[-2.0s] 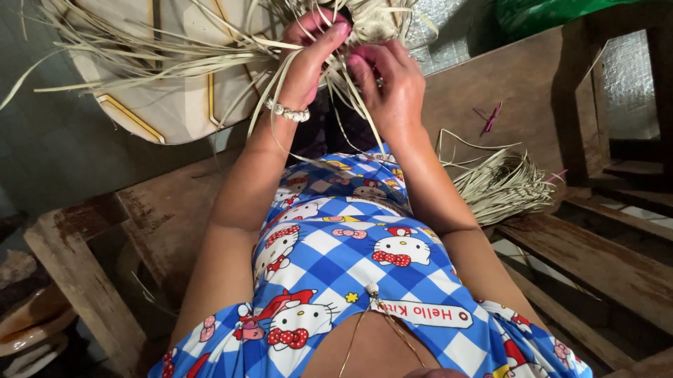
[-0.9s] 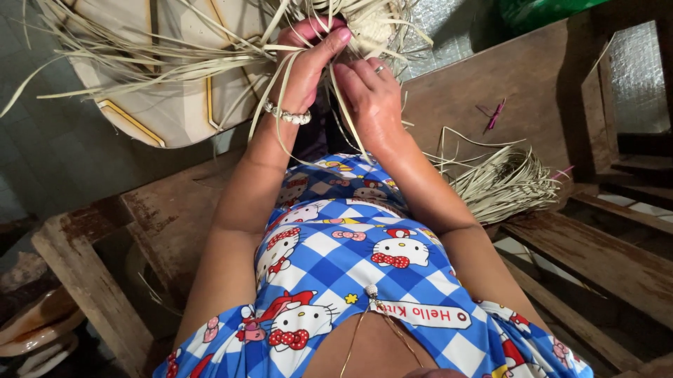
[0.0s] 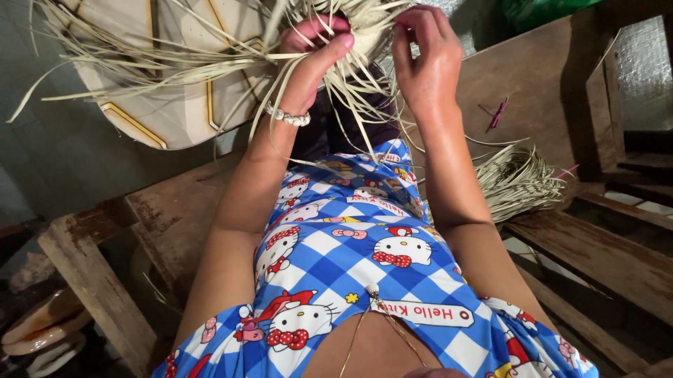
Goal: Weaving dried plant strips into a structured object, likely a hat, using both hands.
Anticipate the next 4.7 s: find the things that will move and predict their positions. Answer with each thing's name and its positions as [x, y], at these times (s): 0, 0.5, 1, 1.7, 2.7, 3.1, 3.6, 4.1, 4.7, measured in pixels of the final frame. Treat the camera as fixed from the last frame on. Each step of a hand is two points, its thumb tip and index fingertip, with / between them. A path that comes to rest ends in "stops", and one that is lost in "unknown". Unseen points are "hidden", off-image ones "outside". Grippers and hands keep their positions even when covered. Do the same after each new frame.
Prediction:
partly woven straw piece with loose strips: [360, 27] [360, 30] [355, 30] [342, 25] [343, 27] [349, 33] [350, 33] [344, 18] [361, 17]
left hand: [351, 40]/[349, 28] [345, 35]/[337, 29] [343, 43]/[338, 36] [337, 35]/[337, 32] [330, 26]/[325, 30] [335, 24]/[332, 28] [337, 29]/[333, 32] [346, 26]/[337, 32] [351, 34]/[337, 17]
right hand: [403, 26]/[399, 26] [343, 101]/[337, 100] [347, 79]/[354, 72] [356, 39]/[360, 34] [353, 21]/[356, 14] [347, 20]/[326, 11] [349, 18]/[321, 17] [362, 45]/[351, 49] [376, 69]/[368, 62]

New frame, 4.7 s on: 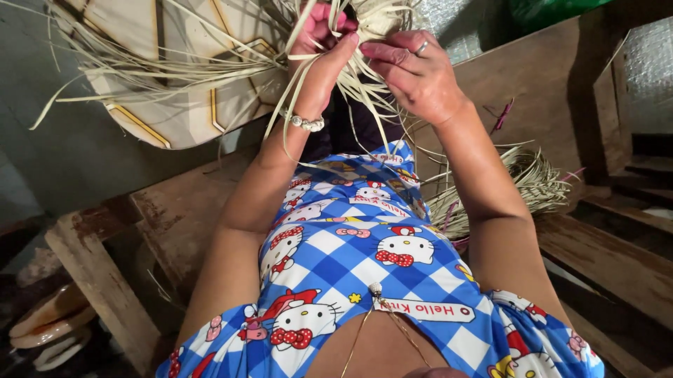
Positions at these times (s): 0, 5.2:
partly woven straw piece with loose strips: [366, 19] [363, 40]
left hand: [356, 36]/[342, 19] [354, 51]/[350, 41]

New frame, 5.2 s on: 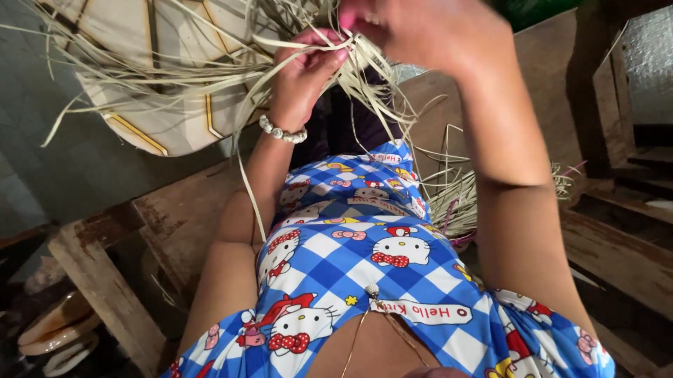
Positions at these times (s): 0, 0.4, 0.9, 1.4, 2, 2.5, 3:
partly woven straw piece with loose strips: [355, 42] [346, 40] [366, 26] [372, 29] [352, 41] [362, 38] [356, 41]
left hand: [347, 54]/[342, 43] [355, 51]/[347, 43] [354, 45]/[339, 42] [351, 45]/[339, 41] [336, 65]/[320, 66] [334, 64]/[326, 72] [328, 60]/[330, 65]

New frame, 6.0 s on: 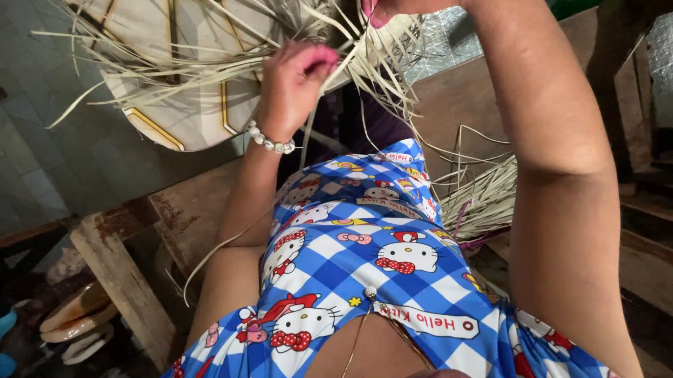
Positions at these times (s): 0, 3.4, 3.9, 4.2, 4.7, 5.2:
partly woven straw piece with loose strips: [373, 34] [382, 27] [366, 32] [381, 19] [387, 26] [389, 29]
left hand: [332, 61]/[334, 57] [354, 47]/[356, 47] [363, 52]/[363, 45] [362, 50]/[364, 42] [367, 61]/[370, 56] [368, 61]/[372, 55]

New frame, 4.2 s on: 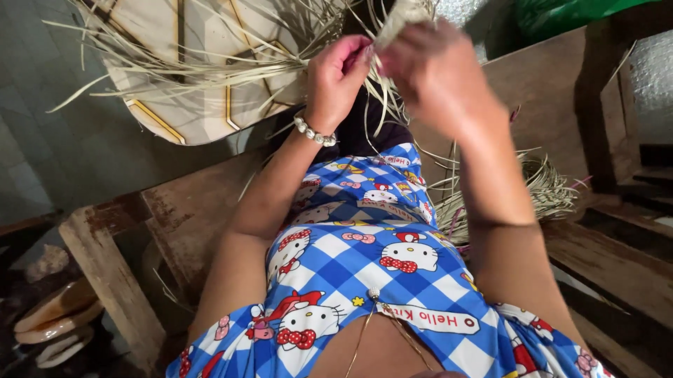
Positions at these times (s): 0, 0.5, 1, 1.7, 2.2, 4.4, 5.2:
partly woven straw piece with loose strips: [391, 23] [396, 30] [398, 34] [383, 31] [360, 33] [326, 50] [341, 44]
left hand: [369, 53]/[372, 46] [374, 64]/[377, 59] [376, 64]/[381, 58] [356, 50]/[354, 53] [327, 51]/[328, 49] [334, 55]/[326, 65] [333, 53]/[339, 45]
right hand: [382, 59]/[382, 56] [379, 94]/[381, 93] [381, 76]/[387, 82] [364, 78]/[364, 72] [352, 82]/[350, 83] [348, 58]/[334, 73] [347, 68]/[341, 49]

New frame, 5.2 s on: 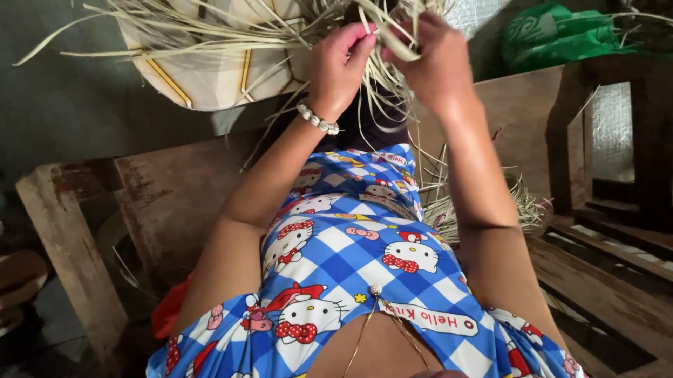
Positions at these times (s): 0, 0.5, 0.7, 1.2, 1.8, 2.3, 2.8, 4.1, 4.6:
partly woven straw piece with loose strips: [383, 29] [384, 42] [386, 39] [383, 36] [388, 37] [404, 30] [395, 17] [390, 27] [389, 25]
left hand: [372, 37]/[378, 31] [379, 44]/[370, 37] [385, 45]/[371, 14] [375, 36]/[373, 39] [390, 53]/[382, 45] [384, 49]/[382, 48] [372, 20]/[372, 22] [378, 38]/[376, 20] [370, 30]/[371, 25]
right hand: [385, 54]/[385, 33] outside/[387, 36] outside/[374, 25] [384, 18]/[385, 19] outside/[413, 3] [393, 81]/[393, 76] [390, 37]/[382, 38] [381, 24]/[382, 17] [389, 53]/[389, 54]

